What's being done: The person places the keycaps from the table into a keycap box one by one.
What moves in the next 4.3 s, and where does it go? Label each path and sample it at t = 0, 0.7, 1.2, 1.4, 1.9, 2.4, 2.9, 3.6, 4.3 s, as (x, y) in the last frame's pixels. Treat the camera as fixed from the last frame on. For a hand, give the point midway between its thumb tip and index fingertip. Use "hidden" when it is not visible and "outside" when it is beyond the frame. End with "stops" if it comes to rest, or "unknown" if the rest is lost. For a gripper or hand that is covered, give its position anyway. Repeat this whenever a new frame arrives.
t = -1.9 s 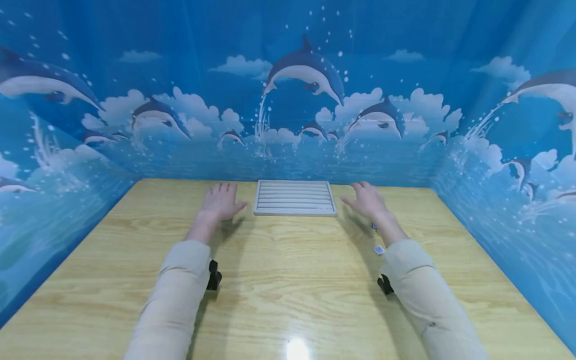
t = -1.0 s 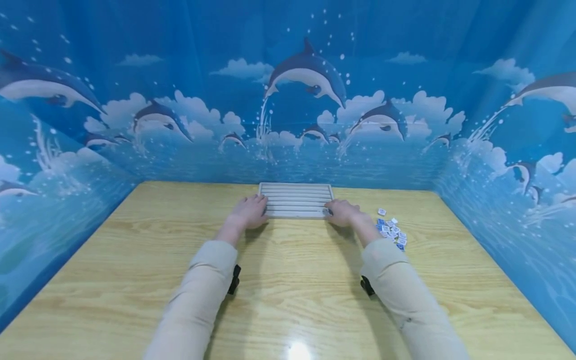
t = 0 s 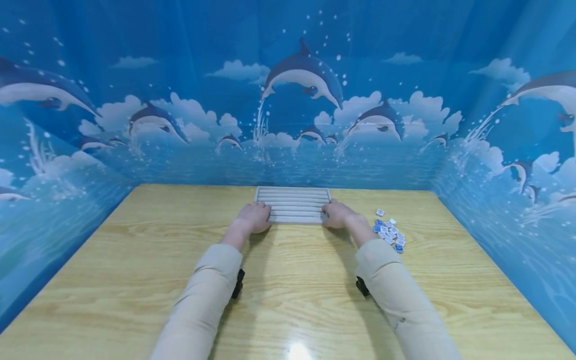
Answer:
grey slotted keycap tray: (293, 205) (293, 214) (294, 220) (295, 223) (297, 231) (300, 237) stops
left hand: (271, 214) (268, 232) (269, 238) (270, 240) (272, 245) (275, 253) stops
right hand: (322, 217) (323, 228) (326, 236) (326, 238) (328, 247) (334, 253) (343, 232) (378, 208) (377, 213)

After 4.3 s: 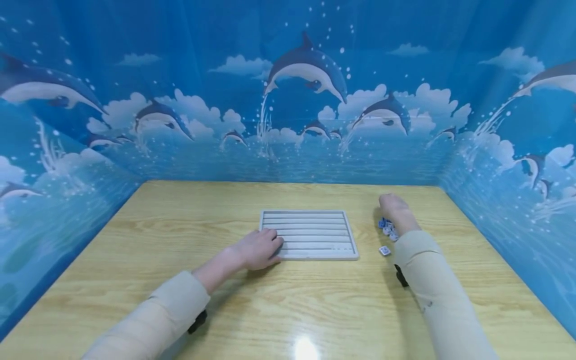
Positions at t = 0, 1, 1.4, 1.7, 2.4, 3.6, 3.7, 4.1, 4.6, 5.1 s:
white keycap: hidden (351, 210) (337, 210) (336, 211) (315, 213) (285, 214) (284, 212) (280, 211) (273, 212) (274, 213)
right hand: (382, 208) (350, 210) (336, 211) (334, 213) (313, 214) (283, 215) (283, 214) (279, 213) (273, 214) (274, 214)

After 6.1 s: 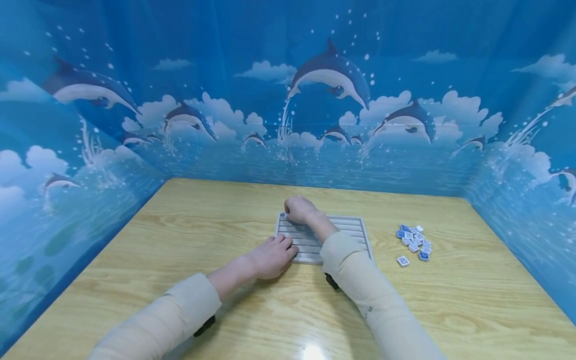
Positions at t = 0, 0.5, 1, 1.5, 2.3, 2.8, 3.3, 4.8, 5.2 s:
blue keycap: (404, 228) (404, 228) (404, 228) (404, 228) hidden hidden hidden (365, 210) (350, 212)
right hand: (286, 217) (284, 216) (281, 214) (303, 209) (389, 217) (405, 226) (403, 226) (359, 212) (346, 213)

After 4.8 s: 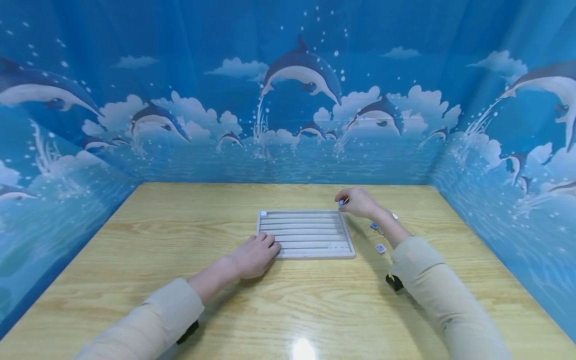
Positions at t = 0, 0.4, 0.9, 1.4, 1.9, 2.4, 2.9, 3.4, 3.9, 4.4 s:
blue keycap: (342, 203) (329, 206) (309, 209) (292, 211) (283, 213) (281, 214) (281, 214) (278, 214) (271, 214) (268, 213)
right hand: (337, 205) (325, 207) (307, 211) (289, 214) (280, 214) (280, 215) (280, 214) (278, 214) (274, 214) (271, 214)

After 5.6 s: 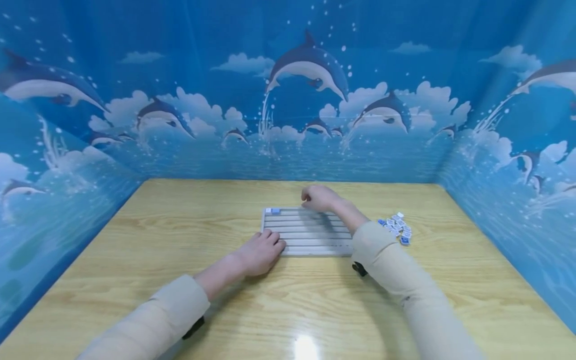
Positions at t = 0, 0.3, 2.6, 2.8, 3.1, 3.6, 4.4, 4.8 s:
white keycap: (400, 215) (400, 215) hidden (397, 211) (392, 208) (375, 207) (355, 209) (338, 207)
right hand: (301, 203) (328, 201) unknown

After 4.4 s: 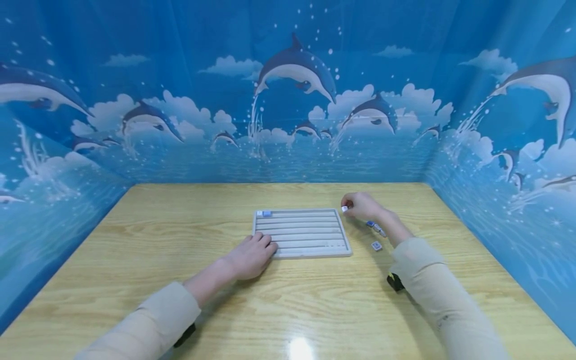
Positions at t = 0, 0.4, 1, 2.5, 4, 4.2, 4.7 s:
white keycap: (345, 209) (329, 208) (307, 209) (281, 212) (275, 213) stops
right hand: (343, 211) (326, 210) (304, 210) (281, 213) (276, 213) stops

